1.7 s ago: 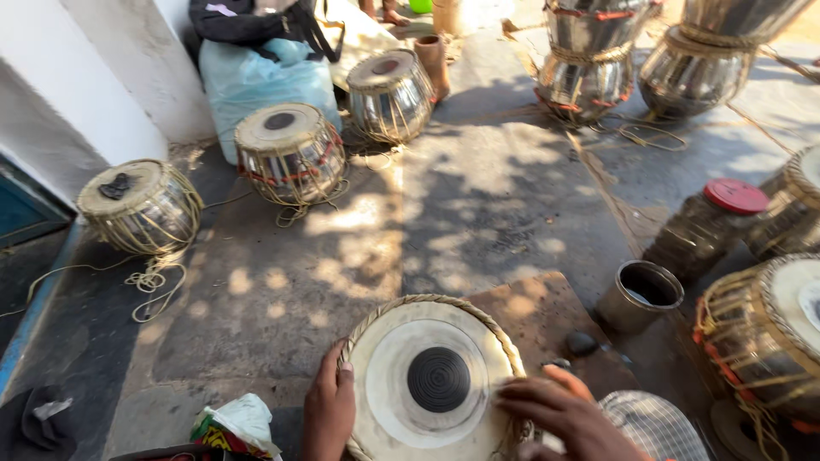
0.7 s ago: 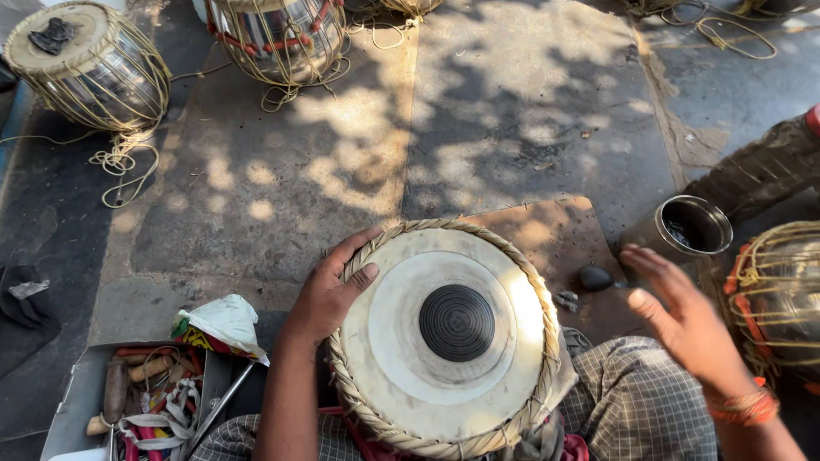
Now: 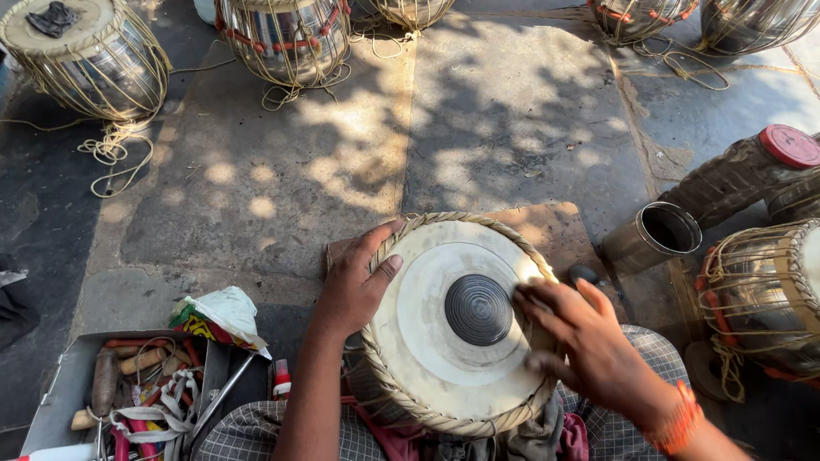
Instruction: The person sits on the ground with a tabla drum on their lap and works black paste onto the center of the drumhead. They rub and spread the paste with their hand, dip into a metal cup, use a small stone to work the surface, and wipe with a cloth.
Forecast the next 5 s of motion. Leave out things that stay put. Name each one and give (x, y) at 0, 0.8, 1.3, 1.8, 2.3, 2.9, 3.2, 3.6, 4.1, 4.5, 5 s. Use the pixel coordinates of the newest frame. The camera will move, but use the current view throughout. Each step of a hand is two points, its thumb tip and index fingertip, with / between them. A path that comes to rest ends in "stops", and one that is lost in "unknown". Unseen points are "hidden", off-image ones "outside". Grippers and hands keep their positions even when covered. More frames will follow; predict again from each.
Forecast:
tabla drum with braided rim and black center: (461, 320) (459, 326) (458, 325) (456, 322) (456, 323) (456, 323) (457, 324) (460, 327) (411, 296) (417, 318) (452, 332)
left hand: (399, 258)/(395, 224) (395, 261)/(394, 228) (392, 260)/(390, 225) (389, 257)/(387, 225) (392, 260)/(391, 225) (393, 263)/(392, 227) (395, 263)/(392, 226) (399, 262)/(395, 229) (333, 257)/(335, 231) (345, 240)/(352, 224) (377, 254)/(383, 237)
right hand: (521, 364)/(512, 299) (532, 399)/(518, 320) (517, 354)/(504, 292) (514, 417)/(512, 339) (513, 416)/(510, 342) (514, 401)/(514, 334) (518, 358)/(516, 298) (528, 376)/(526, 312) (573, 309)/(583, 271) (603, 243)/(636, 217) (606, 291)/(622, 237)

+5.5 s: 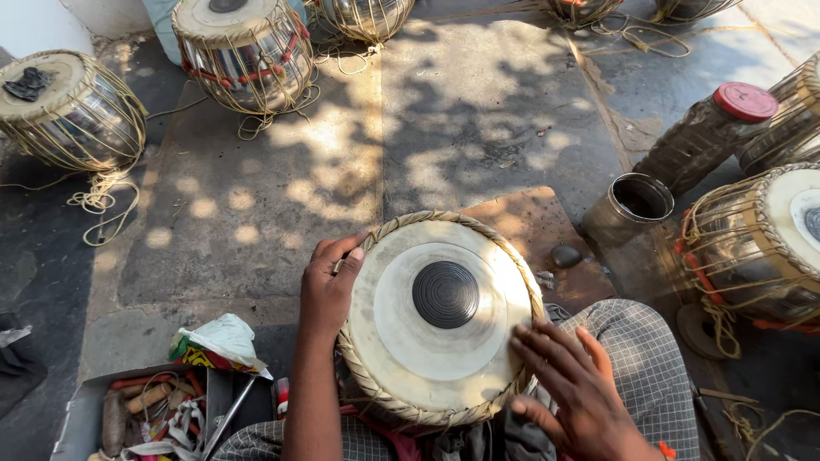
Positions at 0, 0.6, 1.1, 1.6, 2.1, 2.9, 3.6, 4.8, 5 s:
left hand: (361, 251)/(363, 236) (374, 251)/(371, 233) (368, 257)/(366, 235) (367, 261)/(365, 242) (365, 258)/(363, 239) (353, 267)/(352, 248) (374, 265)/(371, 242) (382, 261)/(377, 237) (382, 261)/(374, 237)
right hand: (512, 385)/(518, 321) (515, 343)/(514, 287) (518, 388)/(519, 327) (490, 430)/(485, 372) (523, 378)/(528, 345) (490, 396)/(462, 361) (580, 217)/(614, 196) (507, 438)/(491, 342) (497, 384)/(485, 298)

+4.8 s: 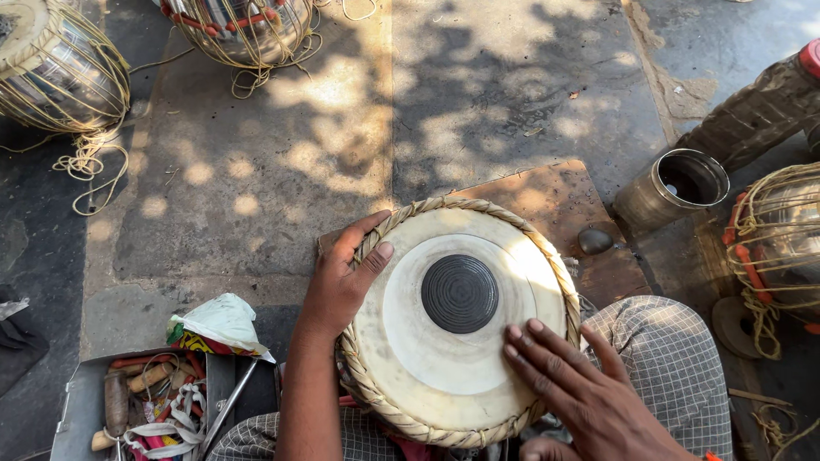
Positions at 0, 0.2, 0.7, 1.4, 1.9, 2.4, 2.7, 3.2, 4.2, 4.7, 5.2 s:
tabla drum with braided rim and black center: (459, 320) (456, 319) (459, 320) (438, 309) (451, 311) (456, 314) (453, 310) (457, 307) stops
left hand: (392, 245)/(387, 215) (392, 245)/(383, 214) (391, 247)/(385, 215) (356, 242)/(353, 218) (383, 257)/(363, 221) (385, 258)/(365, 228) (386, 254)/(364, 225) stops
right hand: (526, 445)/(513, 341) (518, 388)/(508, 291) (512, 444)/(507, 337) (470, 444)/(474, 357) (502, 350)/(505, 273) (484, 447)/(485, 346) (482, 346)/(484, 262) (486, 430)/(481, 329) (482, 395)/(488, 313) (493, 338)/(494, 269) (486, 428)/(481, 341)

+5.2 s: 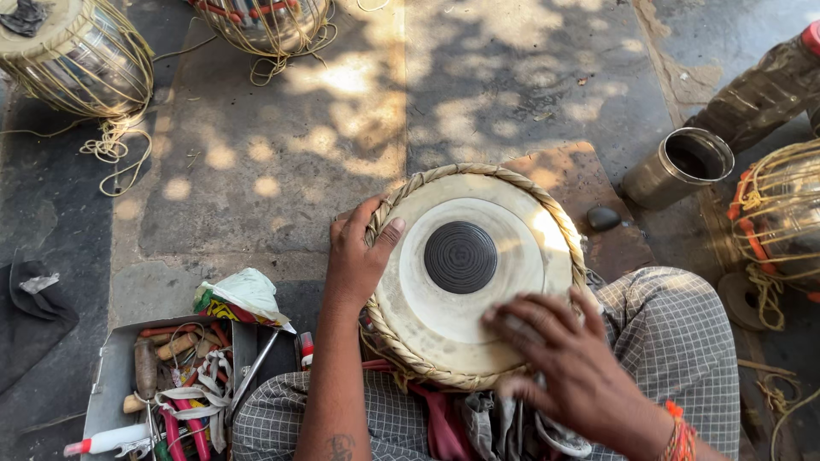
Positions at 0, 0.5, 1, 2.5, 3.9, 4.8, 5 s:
tabla drum with braided rim and black center: (474, 275) (468, 275) (447, 270) (476, 286) (454, 266) (477, 287) (475, 287)
grey wiping cloth: (512, 425) (512, 425) (535, 392) (594, 288) (576, 335) (602, 306) (606, 286)
left hand: (401, 223)/(381, 199) (394, 218)/(376, 194) (369, 211)/(359, 200) (411, 224)/(402, 198) (363, 214)/(357, 206) (415, 214)/(416, 190) (410, 209)/(414, 187)
right hand: (502, 384)/(497, 306) (499, 389)/(498, 322) (570, 314)/(578, 313) (526, 244)/(481, 219) (549, 295)/(537, 270) (547, 279)/(504, 251) (556, 333)/(512, 305)

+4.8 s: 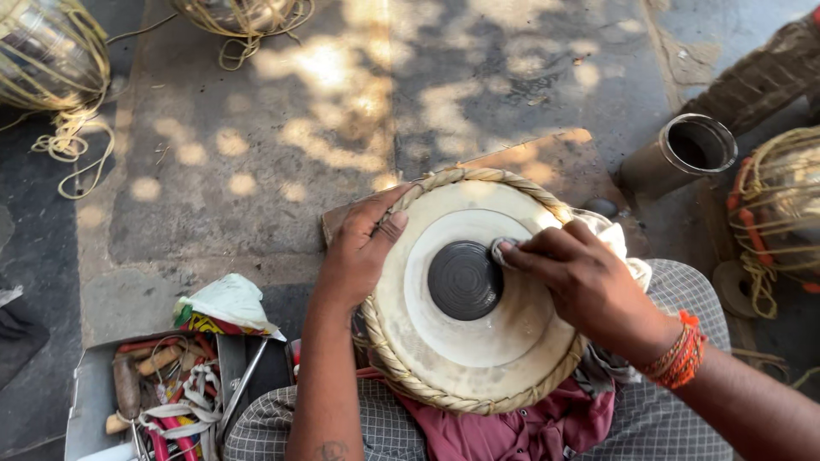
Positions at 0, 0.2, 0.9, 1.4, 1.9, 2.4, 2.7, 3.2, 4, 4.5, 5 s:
tabla drum with braided rim and black center: (474, 289) (472, 289) (472, 284) (466, 269) (469, 285) (465, 279) (464, 281) (464, 271) (476, 283) (460, 258) (474, 275)
grey wiping cloth: (605, 307) (608, 284) (600, 343) (595, 329) (605, 280) (592, 338) (591, 343) (597, 329) (609, 280) (583, 330) (610, 272)
left hand: (406, 214)/(406, 186) (401, 209)/(403, 183) (398, 209)/(398, 185) (346, 205)/(339, 211) (402, 215)/(399, 182) (392, 206)/(390, 179) (394, 207)/(393, 180) (374, 198)/(364, 193) (404, 211)/(401, 185) (358, 198)/(344, 207) (399, 204)/(403, 177)
right hand: (546, 278)/(502, 251) (555, 334)/(511, 306) (554, 267)/(535, 229) (550, 248)/(537, 219) (514, 257)/(466, 233) (550, 329)/(520, 302) (538, 275)/(520, 237) (556, 252)/(539, 228) (558, 319)/(522, 277) (542, 240)/(529, 205) (557, 311)/(524, 268)

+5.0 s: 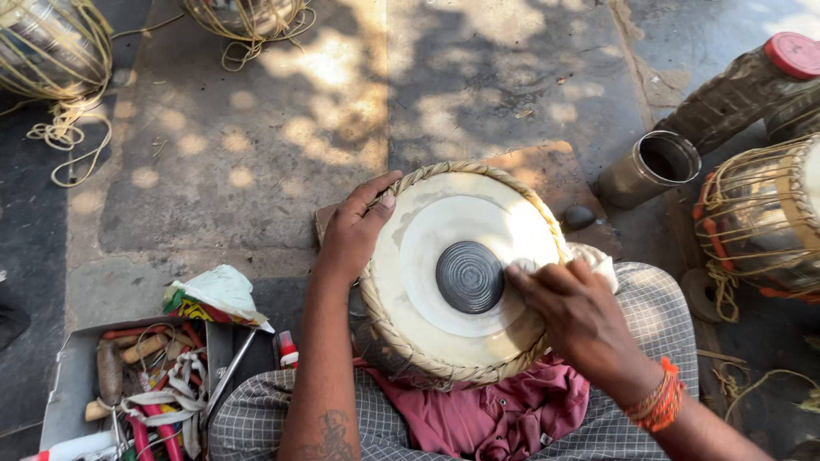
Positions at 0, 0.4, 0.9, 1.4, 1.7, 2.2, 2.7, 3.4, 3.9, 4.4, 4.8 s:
tabla drum with braided rim and black center: (461, 271) (434, 256) (462, 272) (432, 258) (439, 265) (465, 273) (428, 260) (470, 276) (422, 252) (465, 275) (470, 272)
grey wiping cloth: (587, 269) (520, 281) (541, 250) (565, 277) (547, 284) (605, 281) (510, 224) (584, 230) (573, 255) (584, 218) (596, 287)
left hand: (393, 201)/(397, 177) (349, 199)/(351, 183) (394, 204)/(396, 175) (350, 201)/(355, 182) (346, 201)/(334, 174) (391, 199)/(393, 175) (313, 184)/(317, 197) (401, 205)/(397, 180) (307, 202)/(314, 217) (395, 208)/(395, 176) (395, 201)/(397, 176)
right hand: (538, 306)/(508, 265) (524, 259)/(508, 231) (536, 275)/(514, 246) (516, 290)/(494, 267) (514, 224)/(500, 201) (550, 314)/(524, 287) (506, 220)/(495, 198) (544, 267)/(520, 234) (504, 234)/(485, 211) (494, 214)/(469, 193) (546, 337)/(522, 309)

